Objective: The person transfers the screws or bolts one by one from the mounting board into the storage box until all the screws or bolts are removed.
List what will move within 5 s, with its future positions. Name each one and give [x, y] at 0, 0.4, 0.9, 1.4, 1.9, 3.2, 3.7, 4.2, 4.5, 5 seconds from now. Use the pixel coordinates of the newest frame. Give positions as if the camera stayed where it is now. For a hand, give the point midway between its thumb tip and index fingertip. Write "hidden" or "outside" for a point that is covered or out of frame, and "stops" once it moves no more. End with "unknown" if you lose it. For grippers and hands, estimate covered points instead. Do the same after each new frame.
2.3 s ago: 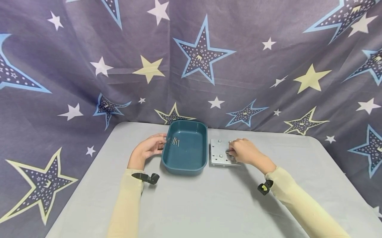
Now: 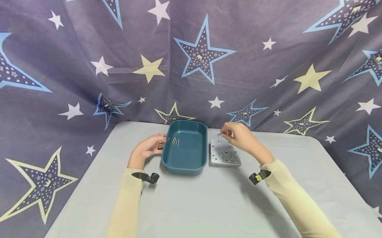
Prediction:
silver bolt: [220, 134] [213, 131] [204, 130] [194, 128] [187, 127] [181, 137] [183, 142] stops
right hand: [216, 134] [210, 131] [200, 128] [189, 126] [181, 124] [178, 132] [181, 138] [180, 140] unknown

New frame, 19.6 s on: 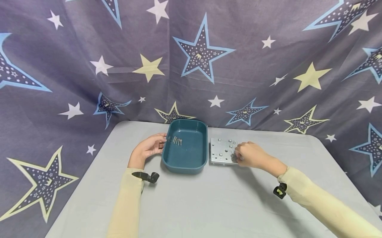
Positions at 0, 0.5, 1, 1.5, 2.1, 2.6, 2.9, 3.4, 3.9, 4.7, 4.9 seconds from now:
silver bolt: [236, 157] [236, 157] [236, 158] [235, 158] [236, 156] [234, 147] [226, 139] [205, 128] [192, 126] [185, 136] [185, 139]
right hand: [234, 159] [234, 159] [234, 159] [234, 159] [233, 156] [231, 144] [222, 136] [200, 125] [185, 121] [182, 131] [183, 133]

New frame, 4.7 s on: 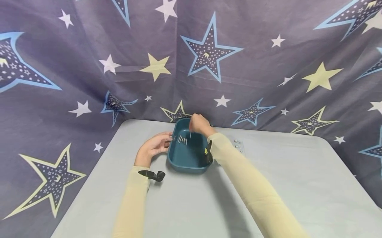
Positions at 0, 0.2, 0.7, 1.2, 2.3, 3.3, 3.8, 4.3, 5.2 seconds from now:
silver bolt: [190, 135] [190, 138] [190, 142] stops
right hand: [187, 130] [188, 133] [188, 137] [187, 138] [208, 124] [238, 150] stops

